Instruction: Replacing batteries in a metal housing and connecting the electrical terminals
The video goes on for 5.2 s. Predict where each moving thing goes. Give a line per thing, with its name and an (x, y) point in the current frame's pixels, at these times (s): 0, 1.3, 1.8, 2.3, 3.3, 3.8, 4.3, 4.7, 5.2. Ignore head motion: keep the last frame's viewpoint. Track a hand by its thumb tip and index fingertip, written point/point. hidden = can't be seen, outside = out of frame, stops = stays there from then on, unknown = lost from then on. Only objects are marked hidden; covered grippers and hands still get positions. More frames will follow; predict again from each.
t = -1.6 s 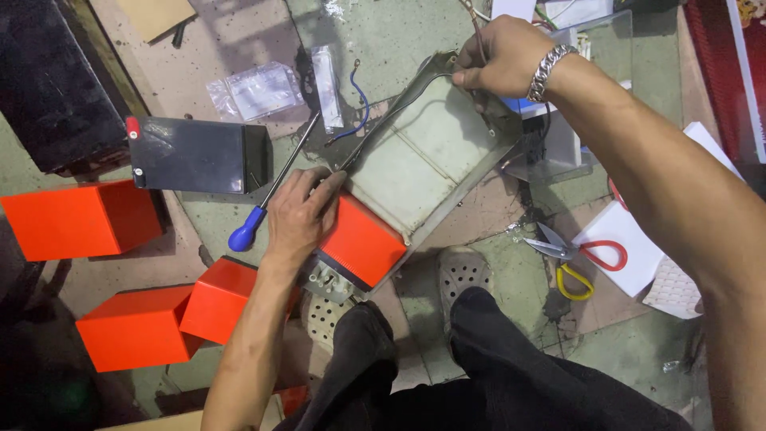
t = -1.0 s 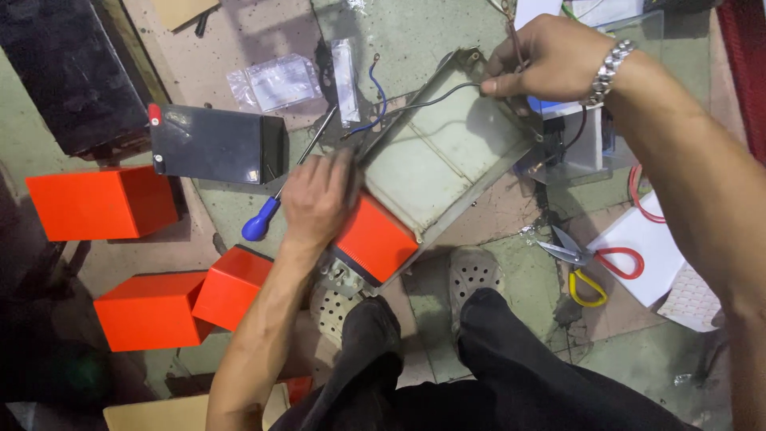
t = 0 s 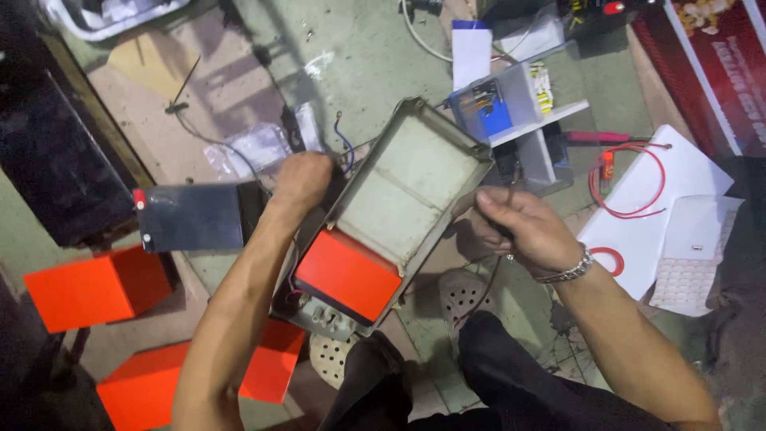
blue wire with ring terminals: (348, 148) (299, 85) (325, 96) (325, 96) hidden hidden hidden hidden hidden
short white wire with red terminal cap: hidden hidden hidden hidden (394, 291) (389, 301) (387, 307) stops
brown wire: (499, 254) (319, 119) stops
left hand: (323, 169)/(321, 174) (317, 121)/(308, 117) (308, 142)/(299, 128) (311, 195)/(305, 185) (339, 342)/(343, 331) (346, 343)/(346, 337) (351, 343)/(351, 330) (350, 337)/(351, 331) (357, 334)/(351, 328)
right hand: (483, 190)/(463, 208) (397, 47)/(412, 44) unknown

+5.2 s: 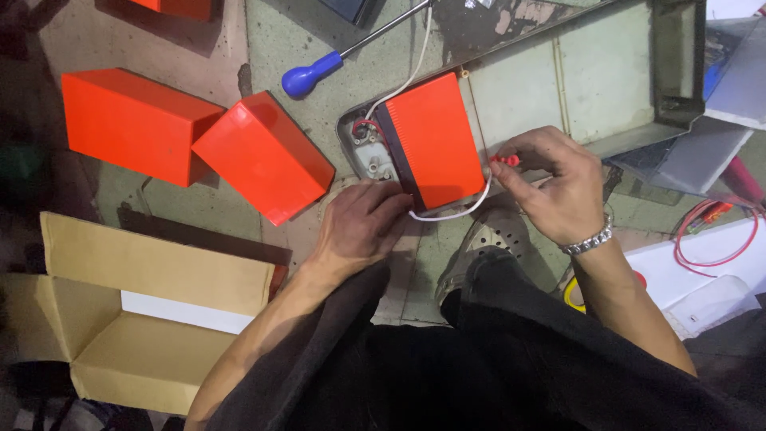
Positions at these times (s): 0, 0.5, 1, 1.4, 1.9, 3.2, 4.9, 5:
short white wire with red terminal cap: (467, 211) (465, 267) (437, 248) (437, 257) (455, 257) (744, 214) outside outside
left hand: (410, 211)/(410, 200) (401, 260)/(404, 234) (383, 250)/(385, 227) (398, 250)/(396, 226) (431, 260)/(434, 245) (516, 328)/(513, 316) (450, 228)/(454, 212) (431, 215)/(436, 194)
right hand: (492, 165)/(501, 155) (516, 255)/(508, 236) (482, 242)/(487, 242) (471, 248)/(464, 238) (457, 296)/(449, 243) (544, 332)/(524, 320) unknown

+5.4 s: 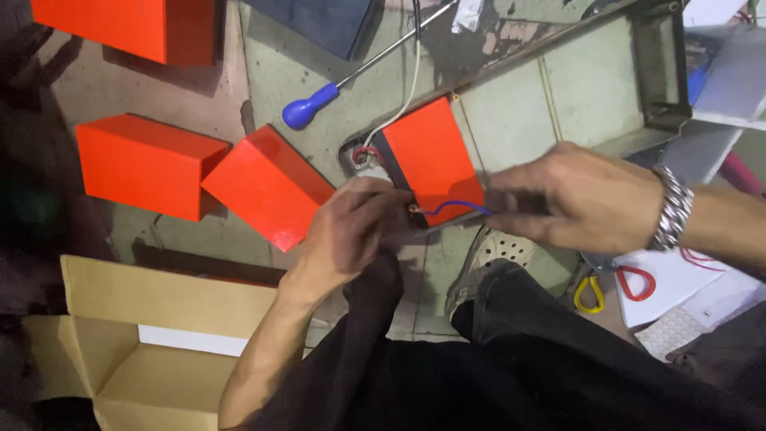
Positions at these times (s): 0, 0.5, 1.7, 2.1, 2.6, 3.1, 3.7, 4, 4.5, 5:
grey metal housing: (521, 117) (521, 117) (521, 117) (521, 117) (521, 117) (521, 117) (529, 125) (534, 115) (555, 119) (572, 118)
blue wire with ring terminals: (460, 205) (443, 218) (453, 197) (457, 208) (439, 203) (324, 137) (325, 130) (330, 127) (331, 134) (338, 125)
left hand: (385, 215)/(407, 194) (397, 228)/(407, 214) (403, 254)/(413, 226) (405, 259)/(416, 225) (393, 225)/(393, 219) (341, 162)/(368, 151) (338, 145)/(360, 122) (343, 145)/(362, 122) (343, 138)/(367, 110) (346, 126)/(369, 104)
right hand: (502, 224)/(512, 225) (466, 232)/(480, 238) (503, 184)/(493, 184) (490, 203)/(484, 194) (472, 229)/(467, 202) (413, 209)/(470, 106) (404, 201)/(483, 124) (427, 209)/(500, 118) (469, 194)/(476, 111) (451, 186)/(476, 110)

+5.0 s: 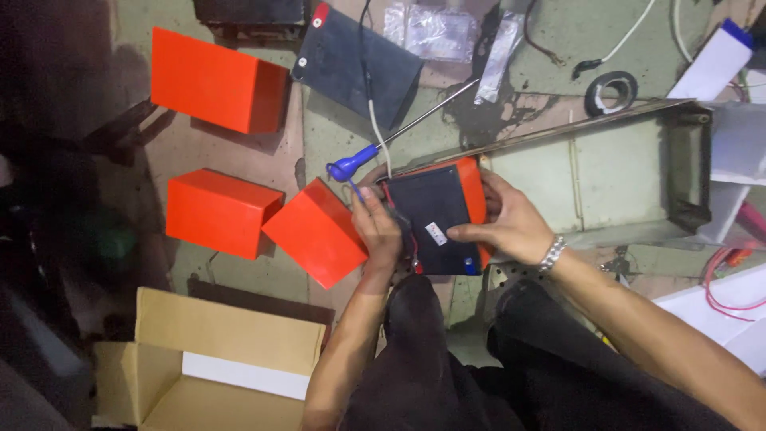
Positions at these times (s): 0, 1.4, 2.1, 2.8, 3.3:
orange battery with black top: (438, 218) (471, 212) (463, 218) stops
grey metal housing: (551, 186) (552, 184) (538, 175) stops
blue wire with ring terminals: (357, 192) (365, 179) (447, 209) (491, 198) (463, 185)
left hand: (364, 193)/(382, 174) (378, 185)/(401, 170) (428, 244)/(425, 244) (435, 227)/(436, 216) (409, 212)/(409, 211)
right hand: (452, 242)/(472, 175) (456, 233)/(520, 170) (454, 250)/(452, 201) (461, 201)/(460, 204) (473, 222)/(476, 182)

